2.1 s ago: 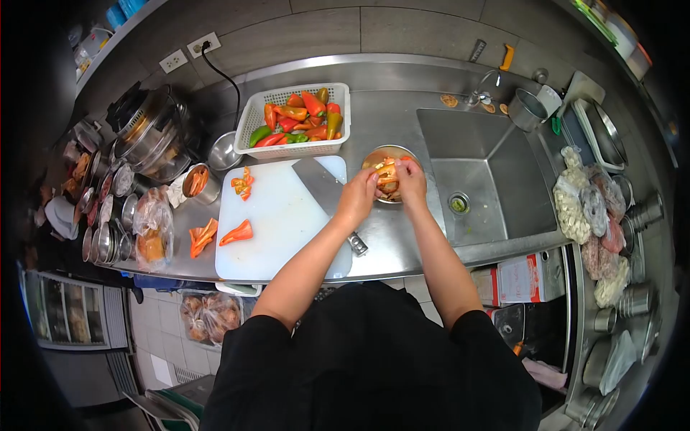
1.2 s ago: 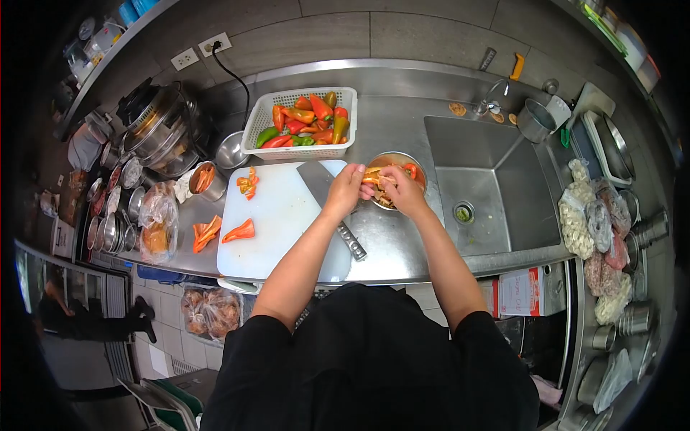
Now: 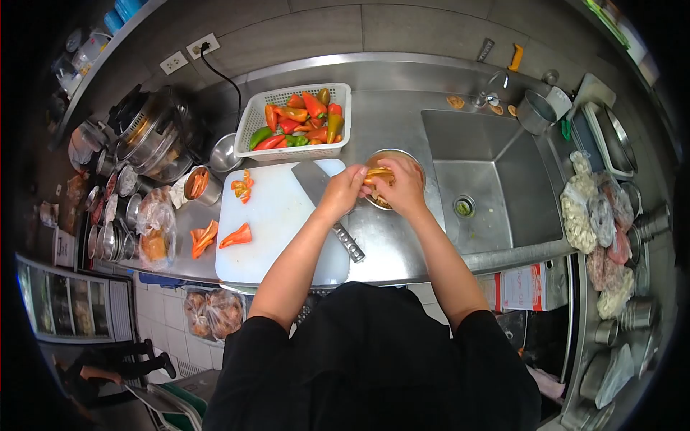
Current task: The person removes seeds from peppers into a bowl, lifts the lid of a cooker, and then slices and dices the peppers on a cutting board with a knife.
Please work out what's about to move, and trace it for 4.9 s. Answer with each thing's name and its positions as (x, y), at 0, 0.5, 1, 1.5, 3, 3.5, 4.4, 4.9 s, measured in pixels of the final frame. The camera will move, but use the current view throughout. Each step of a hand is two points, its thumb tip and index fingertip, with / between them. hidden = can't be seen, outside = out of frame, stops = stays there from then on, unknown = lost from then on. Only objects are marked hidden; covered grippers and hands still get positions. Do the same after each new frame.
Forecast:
steel cleaver knife: (319, 192) (319, 192) (319, 192) (319, 192) (306, 206) (283, 222) (338, 244) (356, 229)
orange pepper piece: (376, 175) (372, 173) (372, 166) (259, 187) (207, 236) stops
left hand: (363, 167)/(369, 171) (359, 166)/(363, 165) (361, 164)/(363, 161) (243, 194)/(246, 186) (171, 250)/(175, 249) (176, 263)/(180, 261) (199, 246)/(202, 244) (376, 227)/(378, 184)
right hand: (382, 173)/(384, 158) (416, 167)/(414, 158) (413, 171)/(406, 148) (390, 191)/(385, 183) (322, 239)/(328, 222) (300, 238)/(310, 245) (342, 259)/(346, 253) (381, 268)/(364, 247)

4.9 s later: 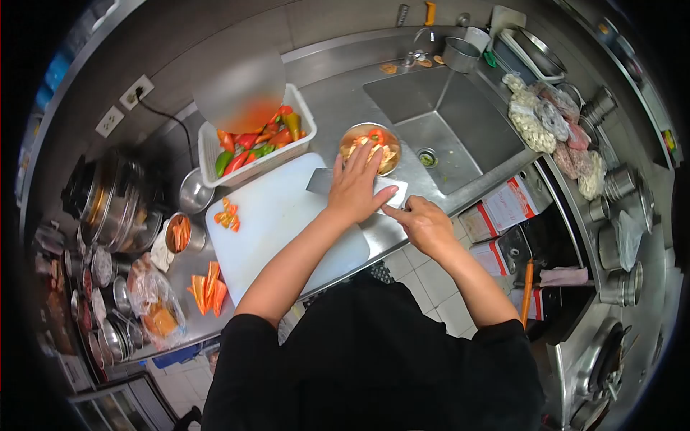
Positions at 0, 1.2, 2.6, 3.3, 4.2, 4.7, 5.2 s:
steel cleaver knife: (377, 192) (342, 203) hidden (269, 225) stops
black and glass cooker lid: (95, 196) (95, 196) (94, 183) (83, 172) (94, 188) (86, 193) (87, 198)
left hand: (390, 185)/(377, 147) (284, 175)/(265, 163) (209, 361)/(219, 362) (265, 372)/(275, 379) (265, 373)/(277, 378) (252, 370)/(265, 374) (269, 367)/(273, 370)
right hand: (408, 220)/(387, 207) (376, 232)/(365, 211) (61, 177)/(63, 165) (50, 159)/(51, 156) (58, 177)/(61, 164) (57, 206)/(57, 186) (64, 189)/(65, 187)

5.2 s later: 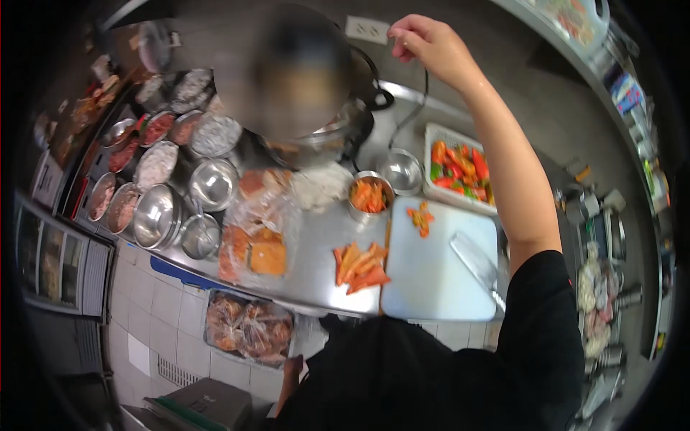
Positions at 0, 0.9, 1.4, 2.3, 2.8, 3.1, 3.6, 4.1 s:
steel cleaver knife: (478, 265) (476, 265) (472, 267) (444, 272) (446, 271) (441, 269) stops
red pepper piece: (370, 279) (382, 272) (417, 280) (434, 274) stops
left hand: (302, 355)/(302, 358) (398, 284)/(399, 275) (427, 294)/(432, 286) (442, 290)/(445, 284) (441, 290)/(444, 284) (439, 292)/(444, 285) stops
right hand: (400, 39)/(389, 34) (492, 298)/(501, 290) (494, 298)/(494, 290) (474, 295)/(473, 292) (477, 292)/(473, 288) (472, 290)/(467, 285) (465, 292)/(465, 286) (471, 291)/(466, 286)

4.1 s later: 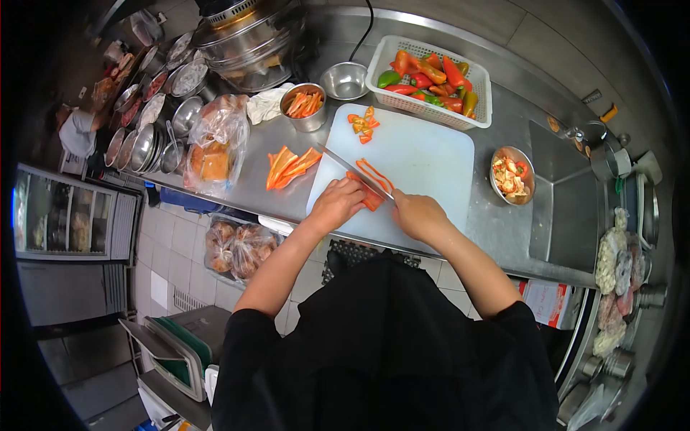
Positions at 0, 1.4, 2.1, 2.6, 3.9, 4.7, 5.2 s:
steel cleaver knife: (363, 177) (361, 182) (359, 180) (359, 184) (380, 185) (364, 186) (363, 181)
orange pepper piece: (302, 164) (302, 164) (302, 164) (302, 164) (345, 181) (367, 201) (365, 202)
left hand: (363, 205)/(363, 197) (360, 200)/(361, 194) (362, 200)/(363, 195) (363, 201)/(363, 196) (333, 187)/(336, 180) (357, 207)/(362, 199) (356, 207)/(361, 197)

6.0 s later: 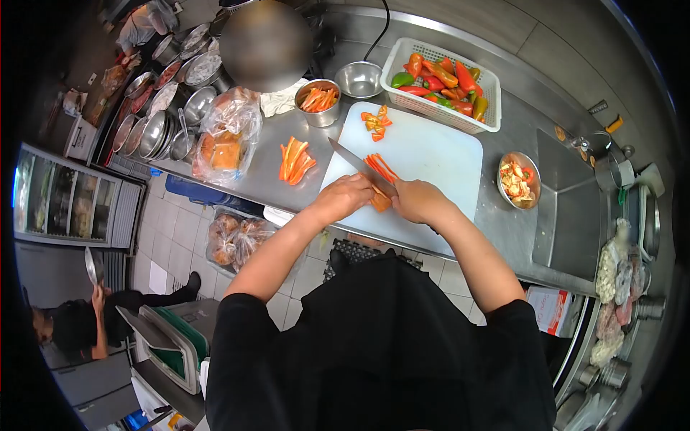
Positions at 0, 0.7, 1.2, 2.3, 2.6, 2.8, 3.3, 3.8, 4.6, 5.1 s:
orange pepper piece: (378, 197) (375, 197) (372, 197) (374, 196) (373, 197) (373, 197) (372, 197) (369, 191) (375, 183) (379, 178)
orange pepper piece: (302, 167) (302, 167) (302, 167) (302, 167) (302, 167) (302, 167) (302, 167) (302, 167) (319, 171) (363, 199)
left hand: (367, 202)/(371, 196) (364, 202)/(368, 195) (364, 203)/(363, 196) (362, 193)/(366, 189) (361, 195)/(365, 191) (361, 195)/(366, 190) (362, 194)/(365, 189) (361, 196)/(364, 190) (314, 177)/(316, 170) (351, 204)/(358, 196)
right hand: (397, 197)/(402, 194) (392, 197)/(397, 193) (389, 203)/(396, 200) (389, 199)/(396, 195) (387, 202)/(395, 198) (388, 201)/(397, 198) (385, 200)/(393, 197) (387, 204)/(393, 201) (400, 209)/(405, 201) (400, 217)/(401, 204)

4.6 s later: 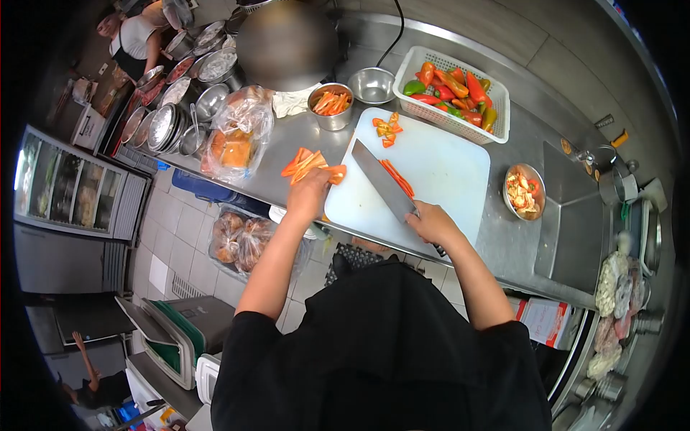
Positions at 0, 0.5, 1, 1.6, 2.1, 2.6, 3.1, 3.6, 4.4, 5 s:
steel cleaver knife: (388, 187) (383, 189) (377, 188) (373, 185) (374, 185) (372, 183) stops
orange pepper piece: (330, 173) (372, 203) (376, 201) (375, 202) (375, 203) (371, 204) (375, 198) (373, 200) stops
left hand: (324, 180)/(326, 173) (360, 208)/(367, 200) (363, 205)/(371, 198) (361, 205)/(370, 198) (360, 205)/(370, 198) (359, 207)/(369, 199) (361, 204)/(367, 196) (362, 203)/(366, 196) (362, 207)/(364, 196) (360, 197)/(359, 193)
right hand: (407, 215)/(413, 207) (407, 223)/(409, 210) (399, 222)/(402, 210) (399, 218)/(401, 210) (397, 221)/(401, 211) (394, 219)/(397, 211) (399, 218)/(403, 207) (393, 215)/(396, 208) stops

